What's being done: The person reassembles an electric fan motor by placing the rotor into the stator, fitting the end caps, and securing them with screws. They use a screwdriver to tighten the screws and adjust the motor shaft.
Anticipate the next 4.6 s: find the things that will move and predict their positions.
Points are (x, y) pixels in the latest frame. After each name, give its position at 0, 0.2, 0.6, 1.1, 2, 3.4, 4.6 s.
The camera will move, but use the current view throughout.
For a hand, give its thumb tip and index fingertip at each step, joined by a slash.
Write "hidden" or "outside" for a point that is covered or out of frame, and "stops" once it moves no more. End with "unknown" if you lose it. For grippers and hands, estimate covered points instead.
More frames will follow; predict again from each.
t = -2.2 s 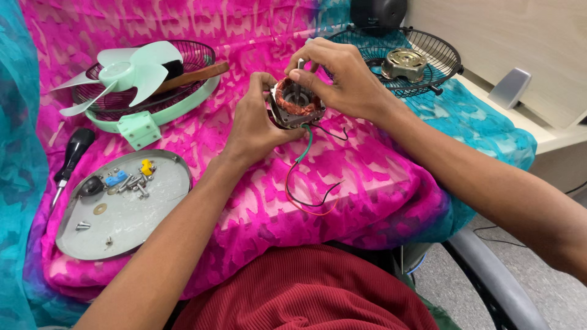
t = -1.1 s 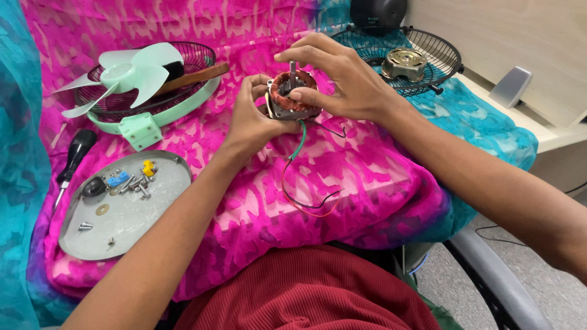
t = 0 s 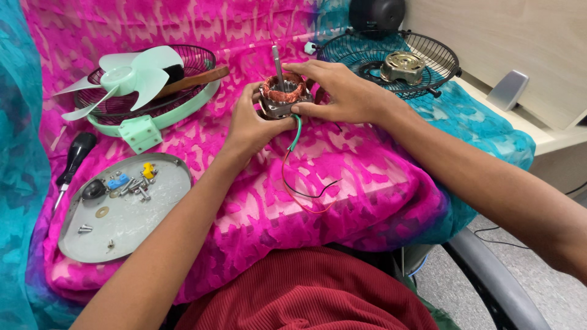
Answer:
fan motor with copper coils, shaft and wires: (283, 98) (283, 98) (285, 98) (284, 101) (286, 104) (294, 108) (297, 106)
left hand: (296, 122)/(267, 83) (295, 121)/(274, 84) (291, 120)/(270, 80) (285, 112)/(267, 74) (273, 95)/(267, 85) (304, 109)/(281, 83) (307, 114)/(287, 87)
right hand: (298, 111)/(285, 63) (298, 109)/(286, 64) (297, 108)/(287, 64) (296, 114)/(286, 67) (293, 111)/(281, 71) (293, 85)/(307, 75) (299, 81)/(296, 69)

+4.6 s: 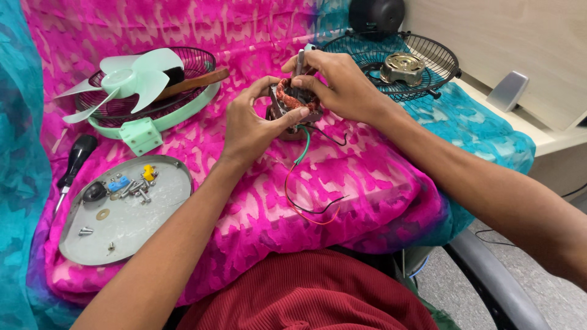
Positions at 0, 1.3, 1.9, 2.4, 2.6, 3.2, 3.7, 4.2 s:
left hand: (305, 114)/(285, 87) (298, 117)/(275, 85) (298, 115)/(276, 93) (299, 118)/(277, 96) (299, 121)/(273, 94) (281, 138)/(271, 89) (289, 139)/(276, 95) (288, 135)/(279, 96)
right hand: (297, 81)/(294, 69) (296, 75)/(302, 71) (280, 83)/(279, 34) (281, 80)/(288, 14) (278, 81)/(278, 29) (290, 129)/(288, 87) (294, 124)/(283, 78) (294, 85)/(285, 58)

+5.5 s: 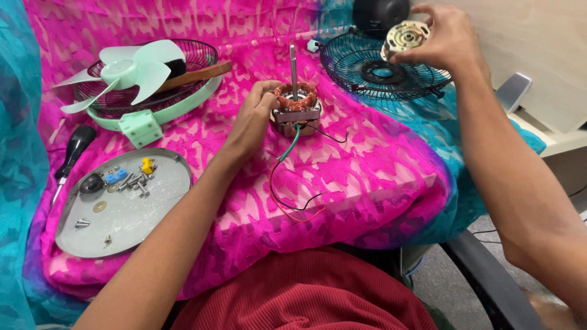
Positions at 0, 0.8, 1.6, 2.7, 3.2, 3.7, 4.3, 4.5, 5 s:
brass-coloured motor end cap: (406, 40) (291, 51) (287, 54) (291, 65) stops
left hand: (272, 98)/(279, 85) (281, 106)/(278, 85) (281, 106)/(280, 85) (246, 78)/(259, 59) (247, 81)/(265, 67) (299, 129)/(274, 77) (298, 135)/(286, 87) stops
right hand: (397, 62)/(418, 18) (290, 73)/(299, 33) (287, 75)/(289, 28) (316, 43)/(301, 40) (317, 42)/(305, 31) (309, 54)/(301, 32) (302, 75)/(299, 34) (313, 71)/(299, 36) (304, 73)/(301, 50)

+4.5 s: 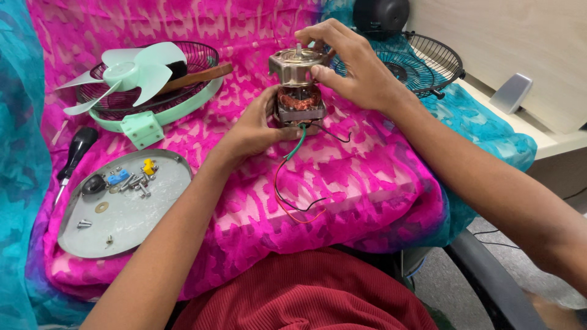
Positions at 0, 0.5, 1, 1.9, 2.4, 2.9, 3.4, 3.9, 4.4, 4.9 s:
brass-coloured motor end cap: (297, 66) (295, 68) (296, 67) (297, 68) (298, 70) (300, 69) (296, 69) (297, 63) (302, 69) (301, 89)
left hand: (300, 135)/(288, 86) (300, 136)/(289, 88) (302, 136)/(279, 83) (301, 136)/(276, 85) (301, 136)/(277, 85) (300, 135)/(281, 85) (302, 135)/(290, 91) (302, 136)/(291, 90) (285, 103)/(267, 66) (300, 99)/(281, 68)
right hand: (314, 72)/(301, 38) (306, 74)/(303, 51) (310, 79)/(306, 53) (316, 79)/(305, 54) (311, 86)/(309, 62) (304, 85)/(310, 57) (301, 76)/(305, 52) (302, 72)/(308, 47) (307, 76)/(314, 54) (311, 104)/(315, 83)

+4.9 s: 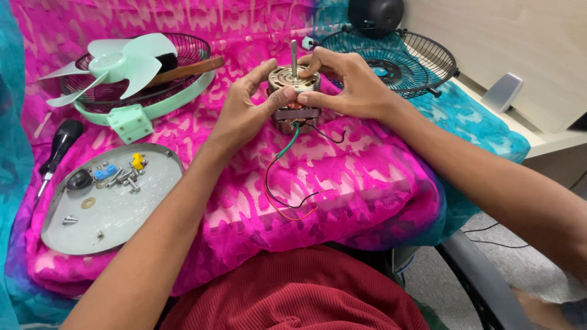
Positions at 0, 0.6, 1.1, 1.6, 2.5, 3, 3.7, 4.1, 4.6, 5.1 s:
left hand: (292, 93)/(273, 61) (282, 85)/(281, 67) (294, 124)/(262, 73) (294, 121)/(270, 79) (279, 83)/(281, 82) (284, 89)/(285, 82) (283, 87)/(291, 84) (288, 92)/(287, 81) stops
right hand: (304, 98)/(308, 77) (308, 87)/(306, 82) (306, 100)/(306, 79) (305, 97)/(305, 79) (306, 81)/(303, 71) (304, 94)/(296, 63) (307, 124)/(297, 62) (309, 125)/(297, 63) (305, 122)/(298, 63) (305, 119)/(298, 64)

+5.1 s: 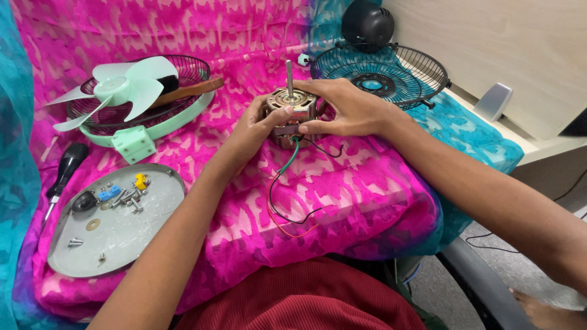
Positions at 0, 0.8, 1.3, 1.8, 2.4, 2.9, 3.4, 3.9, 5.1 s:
black-handled screwdriver: (66, 172) (66, 172) (66, 172) (66, 172) (65, 156) (59, 149) (81, 139) (213, 77) (397, 93)
left hand: (286, 109)/(282, 98) (291, 108)/(270, 90) (264, 125)/(254, 94) (258, 138)/(259, 119) (68, 158)/(59, 154) (77, 157)/(55, 144) unknown
right hand: (301, 133)/(293, 80) (301, 122)/(293, 78) (335, 71)/(343, 53) (236, 84)/(249, 83) (202, 178)/(205, 170) (208, 181)/(212, 172) (203, 180)/(205, 167) (207, 129)/(220, 91) (370, 67)/(364, 66)

